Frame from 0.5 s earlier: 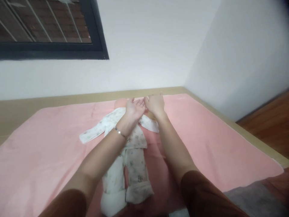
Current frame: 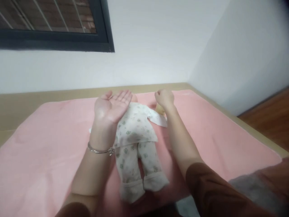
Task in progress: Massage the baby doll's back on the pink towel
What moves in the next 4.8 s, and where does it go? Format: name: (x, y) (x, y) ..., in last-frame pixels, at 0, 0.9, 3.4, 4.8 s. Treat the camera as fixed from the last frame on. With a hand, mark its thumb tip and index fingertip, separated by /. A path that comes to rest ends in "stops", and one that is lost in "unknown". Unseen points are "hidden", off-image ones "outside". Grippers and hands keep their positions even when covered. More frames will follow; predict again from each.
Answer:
left hand: (113, 94)/(117, 92) (122, 95)/(121, 88) (116, 101)/(115, 85) (95, 94)/(128, 80)
right hand: (158, 95)/(158, 100) (157, 96)/(156, 92) (109, 130)/(103, 107) (82, 196)/(75, 148)

